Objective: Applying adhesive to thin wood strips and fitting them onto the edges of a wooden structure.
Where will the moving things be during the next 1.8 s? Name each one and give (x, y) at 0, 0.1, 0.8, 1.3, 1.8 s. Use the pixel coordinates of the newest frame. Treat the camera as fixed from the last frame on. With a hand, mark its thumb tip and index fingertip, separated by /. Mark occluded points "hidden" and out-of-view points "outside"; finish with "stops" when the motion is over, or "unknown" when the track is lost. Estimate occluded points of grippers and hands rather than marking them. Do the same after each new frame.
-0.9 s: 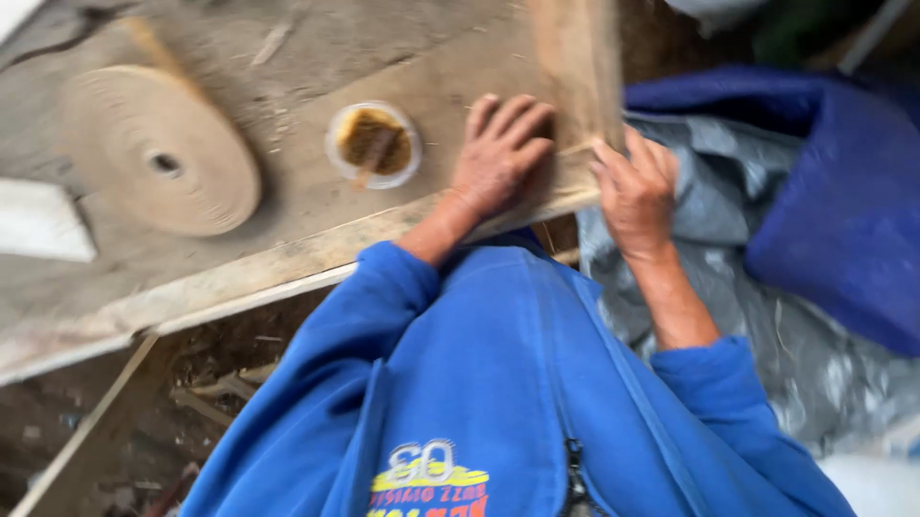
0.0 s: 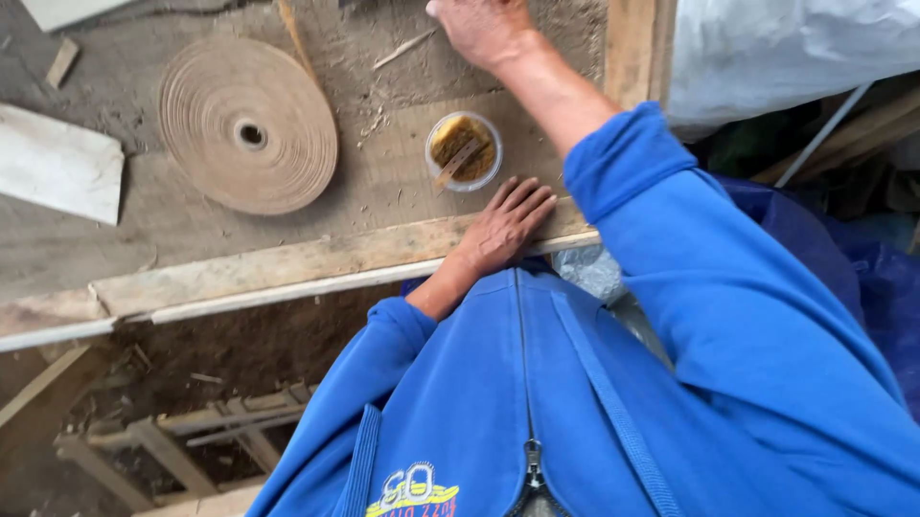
red utility knife: hidden hidden (698, 16) (666, 68) (619, 99)
left hand: (535, 225)/(554, 198) (536, 228)/(552, 197) (580, 203)/(570, 194) (605, 204)/(588, 191) (596, 200)/(589, 187)

